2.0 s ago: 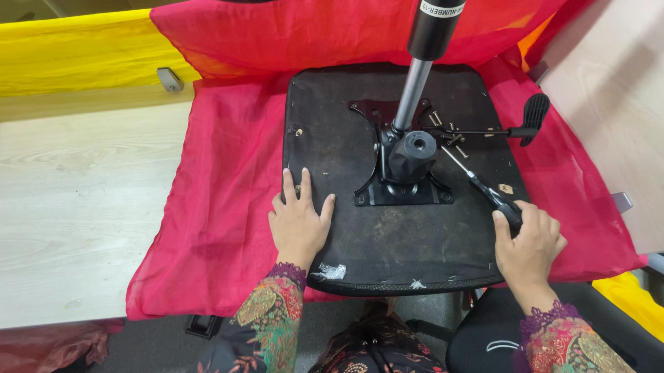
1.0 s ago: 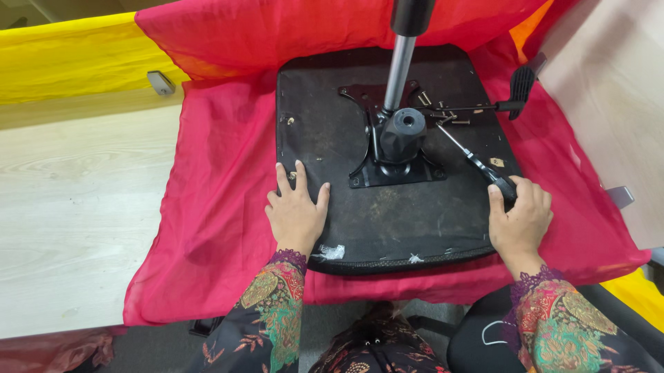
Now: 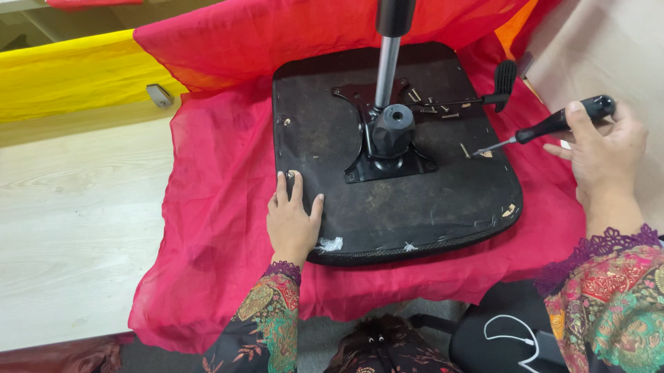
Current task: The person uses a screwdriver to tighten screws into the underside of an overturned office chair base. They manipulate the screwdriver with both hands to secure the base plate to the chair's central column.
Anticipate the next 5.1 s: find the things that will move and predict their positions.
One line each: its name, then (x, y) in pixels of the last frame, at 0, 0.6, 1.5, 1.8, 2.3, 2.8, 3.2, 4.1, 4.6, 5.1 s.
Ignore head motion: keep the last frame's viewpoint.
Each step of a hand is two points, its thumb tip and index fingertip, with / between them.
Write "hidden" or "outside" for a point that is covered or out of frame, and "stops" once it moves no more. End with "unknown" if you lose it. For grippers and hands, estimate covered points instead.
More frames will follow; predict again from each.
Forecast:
black-handled screwdriver: (544, 127) (475, 116) (315, 186) (299, 197) (296, 198) (293, 200) (289, 201) (273, 216) (280, 216) (282, 216)
left hand: (321, 198)/(296, 173) (304, 232)/(299, 215) (290, 238)/(281, 227) (292, 235)/(282, 223) (292, 233)/(283, 224) (291, 232)/(284, 224) (292, 232)/(283, 224) (295, 233)/(283, 226) stops
right hand: (572, 108)/(578, 108) (495, 80)/(504, 83) (312, 175)/(313, 157) (295, 188)/(297, 169) (288, 197)/(289, 179) (284, 201)/(284, 181) (277, 205)/(277, 183) (271, 214)/(251, 192) (264, 216)/(254, 196) (264, 220)/(256, 200)

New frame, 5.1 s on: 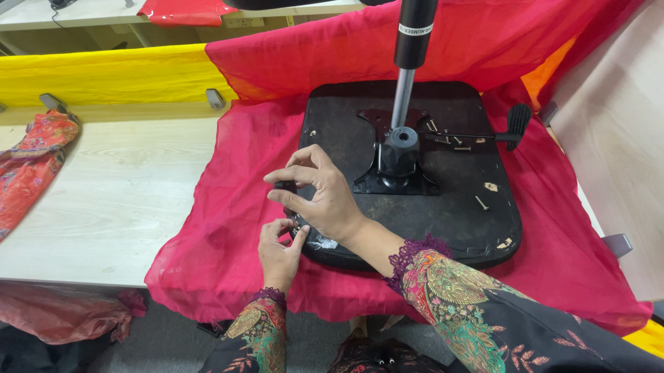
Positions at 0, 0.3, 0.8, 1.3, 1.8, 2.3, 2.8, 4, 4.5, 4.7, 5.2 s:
right hand: (274, 197)/(270, 179) (285, 190)/(268, 176) (265, 201)/(259, 190) (266, 202)/(260, 186) (280, 196)/(261, 184) (275, 203)/(264, 188) (269, 212)/(263, 195) (275, 203)/(258, 190) (274, 202)/(259, 192) (281, 195)/(262, 179) (273, 207)/(260, 192)

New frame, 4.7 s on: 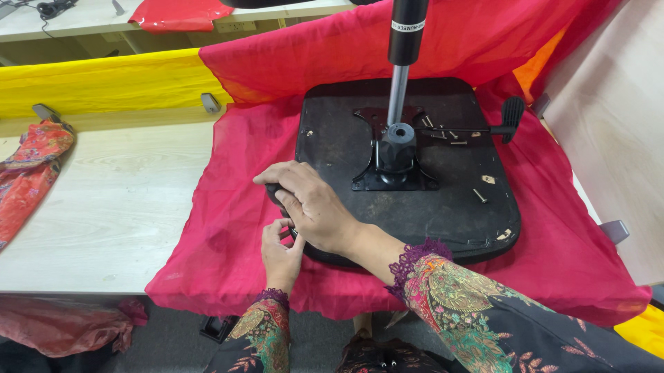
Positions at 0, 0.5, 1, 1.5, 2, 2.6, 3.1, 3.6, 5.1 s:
black-handled screwdriver: (280, 200) (282, 203) (279, 205) (275, 206) (283, 210) (282, 210) (277, 208) (286, 213) (285, 213)
right hand: (279, 194)/(259, 179) (271, 206)/(257, 192) (266, 212)/(258, 192) (272, 207)/(255, 196) (266, 214)/(257, 204) (265, 219)/(261, 201) (277, 209)/(255, 195) (268, 215)/(251, 202) (266, 215)/(249, 203)

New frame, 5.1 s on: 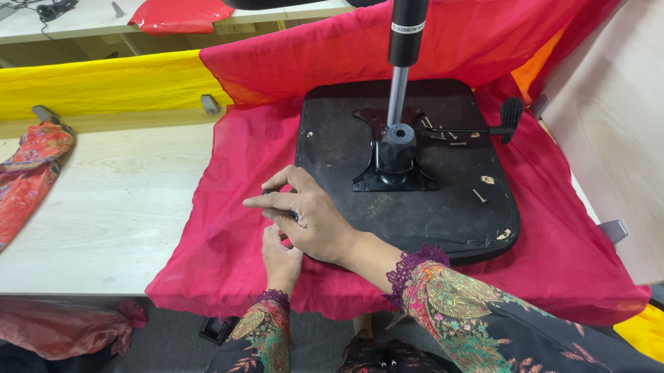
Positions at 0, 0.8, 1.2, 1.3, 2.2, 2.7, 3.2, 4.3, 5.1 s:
right hand: (267, 216)/(250, 204) (270, 212)/(252, 201) (265, 219)/(257, 202) (264, 219)/(256, 204) (270, 215)/(251, 202) (263, 226)/(257, 209) (270, 213)/(258, 199) (261, 231)/(261, 204) (268, 224)/(258, 203)

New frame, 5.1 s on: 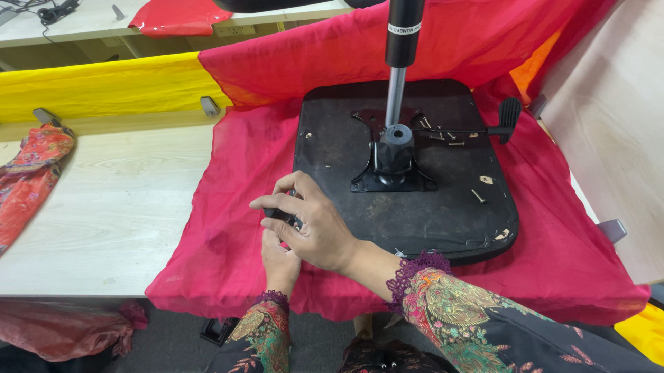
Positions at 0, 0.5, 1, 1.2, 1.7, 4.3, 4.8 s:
right hand: (265, 226)/(256, 205) (268, 221)/(255, 206) (276, 210)/(256, 195) (274, 212)/(258, 196) (274, 212)/(258, 199) (261, 234)/(251, 217) (270, 221)/(252, 206)

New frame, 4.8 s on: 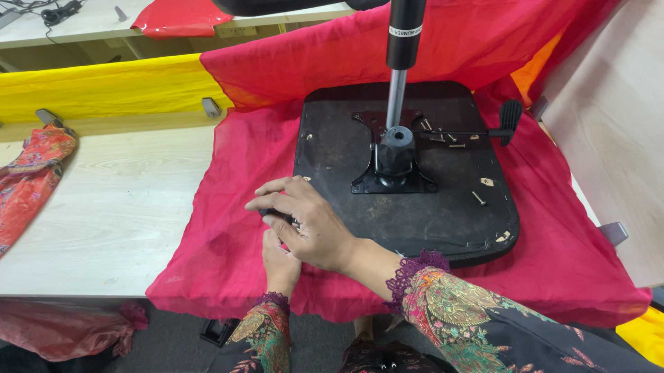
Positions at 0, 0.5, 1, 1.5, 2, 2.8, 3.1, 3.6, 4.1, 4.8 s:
right hand: (270, 221)/(252, 207) (275, 220)/(249, 206) (261, 233)/(251, 218) (264, 228)/(253, 212) (271, 218)/(249, 206) (262, 230)/(254, 214) (271, 219)/(249, 204) (263, 227)/(248, 214) (260, 227)/(250, 211) (257, 228)/(245, 214)

